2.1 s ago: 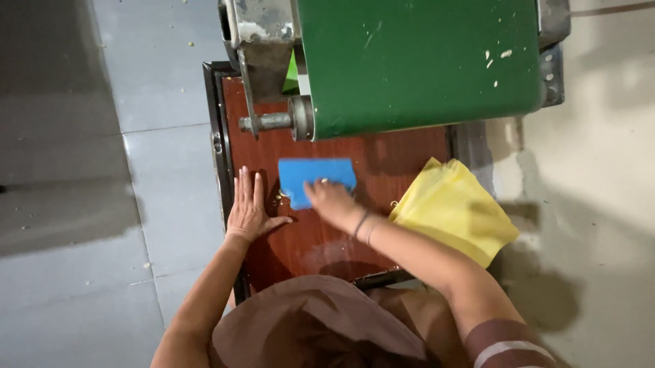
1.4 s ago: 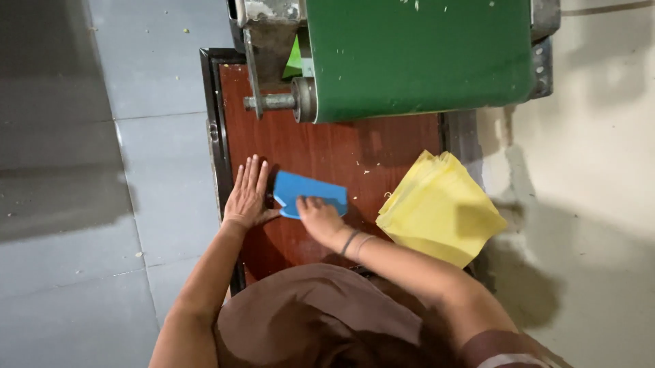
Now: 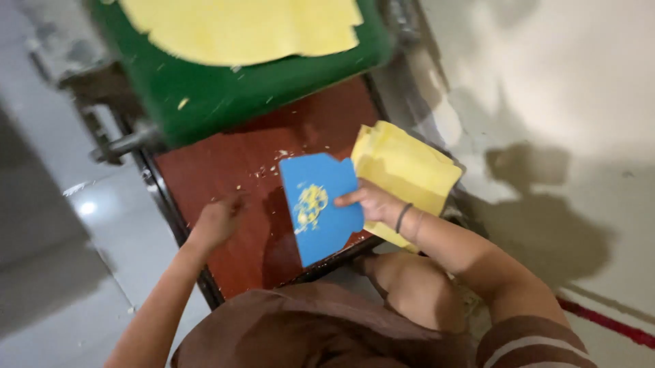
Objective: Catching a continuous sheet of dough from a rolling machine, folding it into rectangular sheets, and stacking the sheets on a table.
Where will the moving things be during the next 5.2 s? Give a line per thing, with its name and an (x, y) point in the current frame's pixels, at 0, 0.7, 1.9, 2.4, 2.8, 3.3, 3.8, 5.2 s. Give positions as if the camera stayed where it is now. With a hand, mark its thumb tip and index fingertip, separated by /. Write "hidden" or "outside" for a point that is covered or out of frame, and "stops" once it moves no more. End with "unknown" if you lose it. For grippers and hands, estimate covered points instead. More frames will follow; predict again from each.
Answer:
blue plastic dough scraper: (319, 204) (489, 239) (488, 270) (311, 210) (261, 263) stops
long yellow dough sheet: (244, 27) (244, 27) (244, 27) (244, 27) (244, 27) (270, 90) (272, 89) (273, 95)
small pile of dough scraps: (310, 204) (479, 231) hidden hidden hidden hidden hidden hidden
left hand: (249, 205)/(247, 197) (378, 216)/(385, 209) (373, 246)/(381, 218) (263, 210)/(243, 188) (235, 219)/(216, 202) (223, 163)/(200, 139) (236, 159)/(207, 132) (252, 186)/(245, 192)
right hand: (330, 205)/(324, 185) (489, 245)/(485, 231) (494, 270)/(486, 264) (327, 216)/(325, 202) (285, 251)/(283, 231) (342, 103)/(358, 82) (334, 107)/(354, 93) (333, 145)/(342, 144)

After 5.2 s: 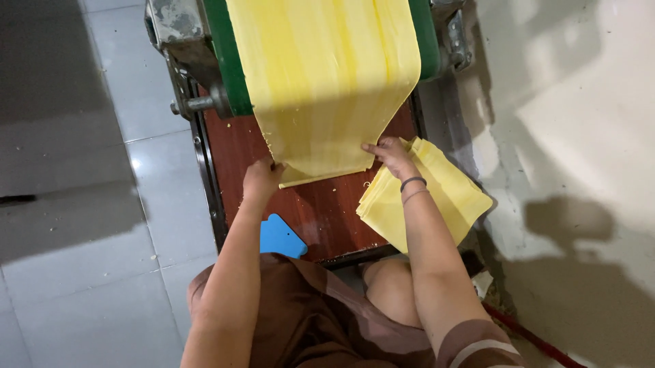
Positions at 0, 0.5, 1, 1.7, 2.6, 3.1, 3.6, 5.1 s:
left hand: (283, 169)/(276, 173) (287, 177)/(281, 176) (284, 149)/(254, 122) (282, 126)/(273, 129) (295, 147)/(290, 153) (290, 139)/(255, 122) (286, 122)/(280, 131) (291, 182)/(277, 186)
right hand: (366, 147)/(375, 148) (351, 155)/(366, 161) (369, 118)/(393, 95) (381, 104)/(394, 99) (372, 136)/(390, 141) (364, 123)/(398, 96) (374, 99)/(384, 101) (350, 166)/(366, 169)

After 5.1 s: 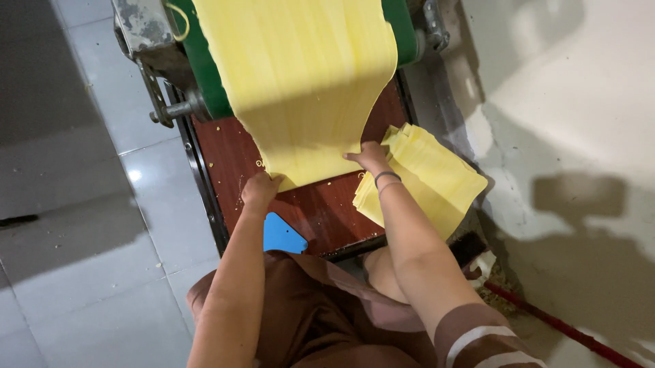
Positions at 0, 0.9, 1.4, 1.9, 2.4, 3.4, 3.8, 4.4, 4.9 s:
long yellow dough sheet: (304, 90) (304, 81) (305, 76) (307, 76) (311, 77) (313, 85) stops
left hand: (284, 178)/(271, 184) (280, 121)/(255, 126) (266, 121)/(255, 145) (275, 128)/(267, 145) (278, 153)/(271, 161) (285, 182)/(266, 185) (273, 146)/(240, 134) (275, 117)/(255, 140) (276, 117)/(267, 138)
right hand: (343, 157)/(359, 159) (355, 88)/(368, 73) (355, 92)/(369, 83) (358, 112)/(364, 108) (350, 140)/(374, 145) (339, 162)/(360, 158) (337, 123)/(354, 104) (360, 87)/(380, 87) (356, 93)/(376, 89)

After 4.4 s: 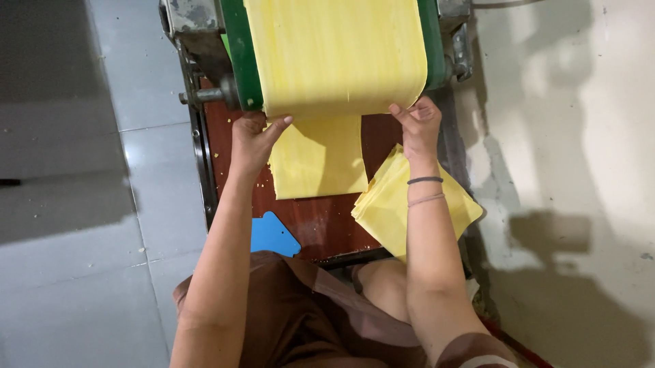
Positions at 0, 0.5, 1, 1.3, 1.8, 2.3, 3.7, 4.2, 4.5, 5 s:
long yellow dough sheet: (334, 92) (336, 94) (332, 96) (331, 97) (331, 102) (329, 103) (334, 101) (333, 102) stops
left hand: (299, 118)/(276, 137) (301, 118)/(289, 136) (290, 147)/(281, 156) (292, 161)/(280, 168) (294, 185)/(283, 188) (294, 185)/(271, 188) (300, 135)/(294, 124) (297, 160)/(289, 158) (297, 174)/(283, 169) (299, 192)/(271, 189)
right hand: (384, 103)/(402, 105) (380, 107)/(399, 106) (366, 143)/(369, 135) (364, 157)/(379, 160) (357, 177)/(368, 178) (348, 178)/(366, 183) (376, 113)/(386, 109) (360, 139)/(365, 134) (358, 158)/(370, 163) (347, 175)/(361, 175)

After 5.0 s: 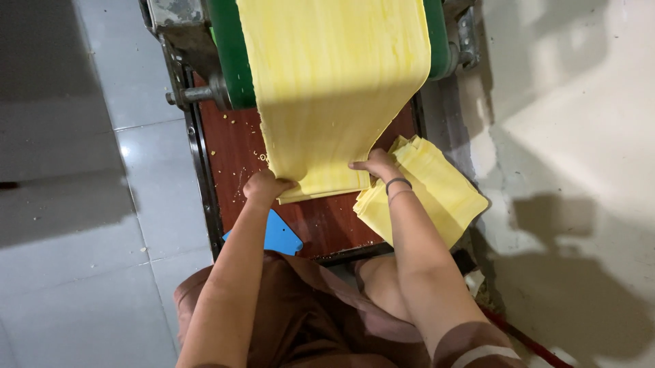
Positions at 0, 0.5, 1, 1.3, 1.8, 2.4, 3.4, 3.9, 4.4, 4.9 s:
left hand: (298, 187)/(270, 184) (287, 177)/(258, 170) (299, 125)/(283, 116) (296, 126)/(286, 112) (296, 148)/(290, 145) (299, 181)/(280, 169) (292, 164)/(260, 158) (297, 131)/(281, 121) (295, 131)/(290, 127) (286, 161)/(277, 159)
right hand: (348, 168)/(362, 167) (361, 148)/(371, 147) (377, 102)/(391, 85) (381, 102)/(393, 89) (369, 136)/(377, 134) (356, 164)/(369, 166) (353, 142)/(378, 124) (389, 104)/(405, 96) (388, 112)/(402, 107) (373, 150)/(403, 153)

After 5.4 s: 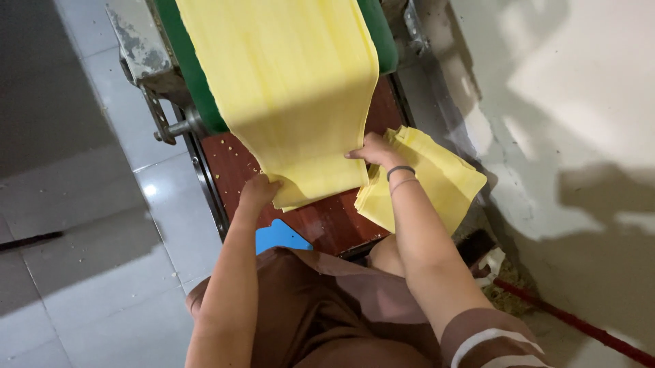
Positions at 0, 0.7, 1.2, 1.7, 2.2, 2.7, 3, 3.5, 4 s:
long yellow dough sheet: (294, 97) (289, 98) (290, 95) (291, 101) (291, 105) stops
left hand: (283, 184)/(270, 190) (275, 176)/(241, 167) (269, 135)/(257, 153) (258, 129)/(256, 142) (255, 147)/(255, 152) (274, 175)/(265, 186) (284, 187)/(274, 192) (288, 187)/(271, 194) (264, 142)/(237, 126)
right hand: (344, 158)/(356, 158) (351, 158)/(363, 153) (338, 108)/(351, 90) (348, 101)/(359, 98) (338, 118)/(351, 121) (352, 157)/(368, 159) (352, 169)/(365, 169) (341, 177)/(364, 171) (338, 107)/(360, 90)

